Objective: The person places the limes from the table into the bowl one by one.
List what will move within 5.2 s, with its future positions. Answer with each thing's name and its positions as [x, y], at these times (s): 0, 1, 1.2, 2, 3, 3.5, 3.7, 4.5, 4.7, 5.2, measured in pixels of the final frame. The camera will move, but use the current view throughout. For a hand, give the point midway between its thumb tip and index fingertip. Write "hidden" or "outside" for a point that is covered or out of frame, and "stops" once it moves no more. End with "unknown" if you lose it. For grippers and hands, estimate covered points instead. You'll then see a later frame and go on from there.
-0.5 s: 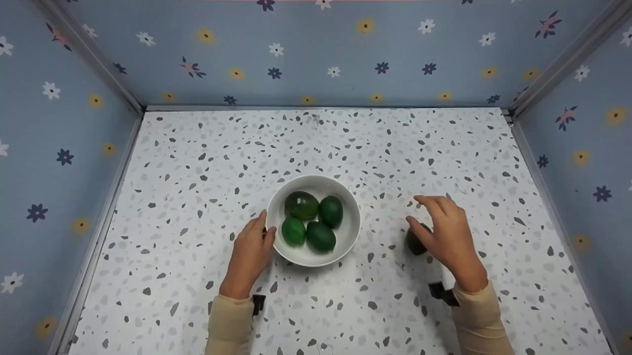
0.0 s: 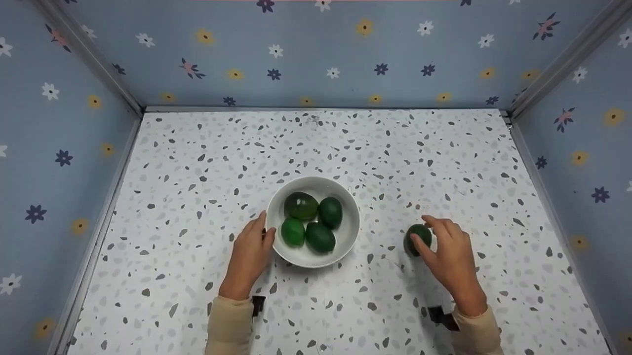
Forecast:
dark green lime: [418, 240] [418, 240] [417, 239] [416, 237] [413, 223] [399, 214] [391, 211] [352, 214] [346, 215] [339, 222]
right hand: [410, 222] [414, 241] [411, 241] [412, 240] [409, 225] [397, 214] [389, 212] [352, 212] [346, 214] [339, 220]

